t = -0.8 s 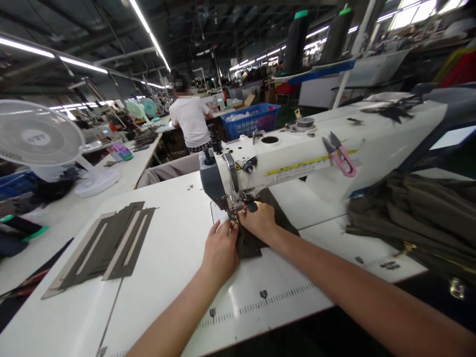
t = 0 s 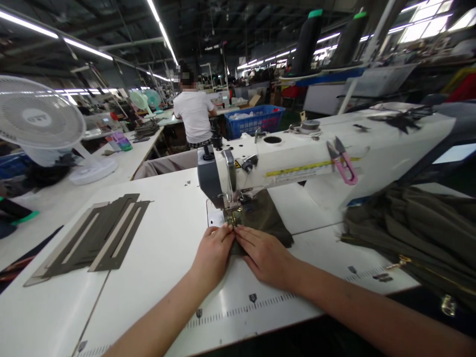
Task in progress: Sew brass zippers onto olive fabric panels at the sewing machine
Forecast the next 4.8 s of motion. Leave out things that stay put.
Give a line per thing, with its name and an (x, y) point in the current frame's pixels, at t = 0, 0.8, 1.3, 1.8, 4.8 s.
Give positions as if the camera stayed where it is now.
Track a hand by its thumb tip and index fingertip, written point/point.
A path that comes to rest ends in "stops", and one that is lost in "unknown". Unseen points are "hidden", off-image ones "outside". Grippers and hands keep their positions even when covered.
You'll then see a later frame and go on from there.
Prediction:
olive fabric panel with brass zipper: (259, 220) (245, 211) (253, 215) (253, 209) (259, 245)
left hand: (227, 244)/(238, 235) (228, 227)/(227, 230) (228, 235)/(234, 233) (225, 233)/(231, 231) (227, 247)/(222, 260)
right hand: (244, 253)/(233, 236) (237, 222)/(238, 228) (246, 235)/(234, 229) (238, 231)/(232, 221) (258, 195)/(262, 199)

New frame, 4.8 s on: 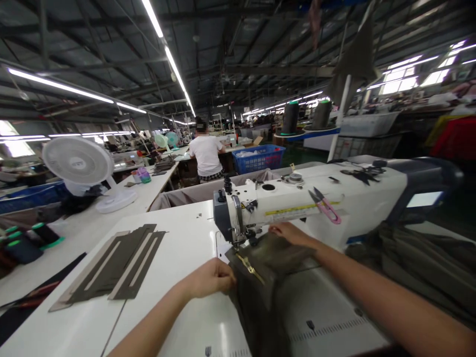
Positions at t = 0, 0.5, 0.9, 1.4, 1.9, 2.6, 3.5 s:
olive fabric panel with brass zipper: (266, 278) (271, 274) (276, 264) (277, 269) (276, 266) stops
left hand: (238, 275)/(234, 289) (302, 310)/(303, 284) (270, 282)/(281, 278) (238, 261)/(242, 261) (238, 259)/(243, 260) stops

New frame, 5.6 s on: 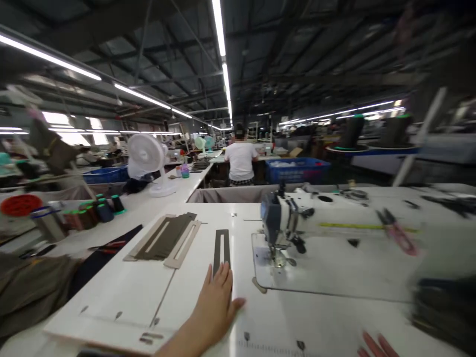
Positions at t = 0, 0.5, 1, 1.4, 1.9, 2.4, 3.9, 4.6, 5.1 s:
olive fabric panel with brass zipper: hidden outside (370, 314) (327, 321) (329, 324) (335, 316) (349, 327) (341, 321) (350, 324)
slotted olive zipper facing strip: (222, 254) (241, 266) stops

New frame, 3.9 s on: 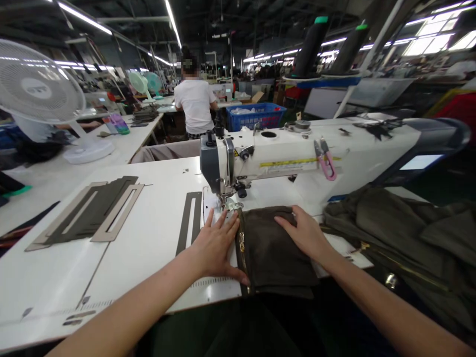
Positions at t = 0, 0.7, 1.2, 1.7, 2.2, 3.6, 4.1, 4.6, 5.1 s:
olive fabric panel with brass zipper: (274, 250) (269, 248) (275, 248) (271, 246) (264, 246) (260, 253) (261, 250) (261, 254) (259, 249)
slotted olive zipper facing strip: (190, 222) (190, 222) (190, 222) (190, 222) (197, 261) (232, 264) (217, 264) (225, 264) (234, 259)
left hand: (250, 278)/(243, 219) (256, 280)/(244, 218) (254, 287)/(243, 219) (251, 269)/(250, 268) (200, 323)/(203, 263) (224, 238)/(228, 238) (222, 236)/(226, 228) (221, 236)/(230, 228) (221, 232)/(230, 225)
right hand: (278, 213)/(281, 210) (272, 232)/(266, 220) (256, 244)/(253, 217) (257, 244)/(248, 224) (246, 240)/(236, 221) (240, 241)/(228, 221) (229, 238)/(223, 216) (240, 244)/(227, 221) (242, 240)/(225, 220)

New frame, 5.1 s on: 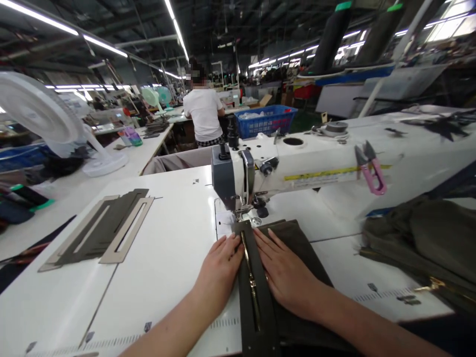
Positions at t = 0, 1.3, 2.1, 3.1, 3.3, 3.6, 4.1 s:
olive fabric panel with brass zipper: (286, 280) (284, 256) (277, 237) (279, 238) (279, 235) (274, 226) (273, 224)
slotted olive zipper facing strip: (253, 284) (256, 266) (248, 245) (248, 240) (247, 236) (244, 229) (244, 230)
left hand: (238, 256)/(248, 246) (243, 237)/(247, 232) (237, 229)/(243, 228) (238, 251)/(247, 244) (237, 245)/(246, 239) (236, 235)/(242, 231) (230, 244)/(242, 232)
right hand: (263, 265)/(242, 241) (260, 248)/(243, 229) (255, 234)/(242, 220) (261, 279)/(254, 279) (258, 268)/(252, 272) (253, 253)/(247, 257) (255, 230)/(250, 224)

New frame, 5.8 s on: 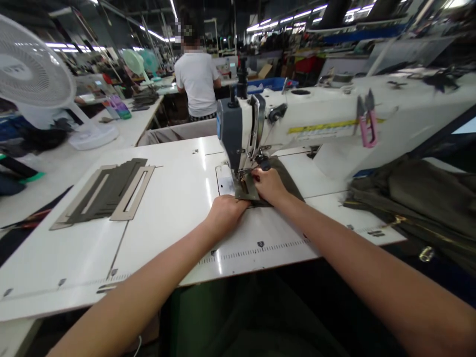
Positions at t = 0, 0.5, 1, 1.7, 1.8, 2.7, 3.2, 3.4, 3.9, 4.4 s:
olive fabric panel with brass zipper: (269, 184) (269, 182) (271, 182) (270, 181) (271, 181) (269, 174) stops
left hand: (244, 206)/(246, 207) (245, 210)/(246, 212) (240, 212)/(247, 205) (241, 209)/(246, 207) (242, 208)/(246, 207) (239, 191)/(243, 193) (236, 187)/(240, 186) (236, 187)/(240, 188) (237, 186)/(238, 189) (235, 184)/(236, 189)
right hand: (252, 176)/(250, 179) (252, 173)/(251, 176) (256, 207)/(245, 204) (257, 210)/(248, 208) (258, 210)/(248, 208) (251, 195)/(245, 195) (250, 186)/(247, 185) (247, 187)/(241, 181) (244, 186)/(241, 182) (244, 185)/(241, 183)

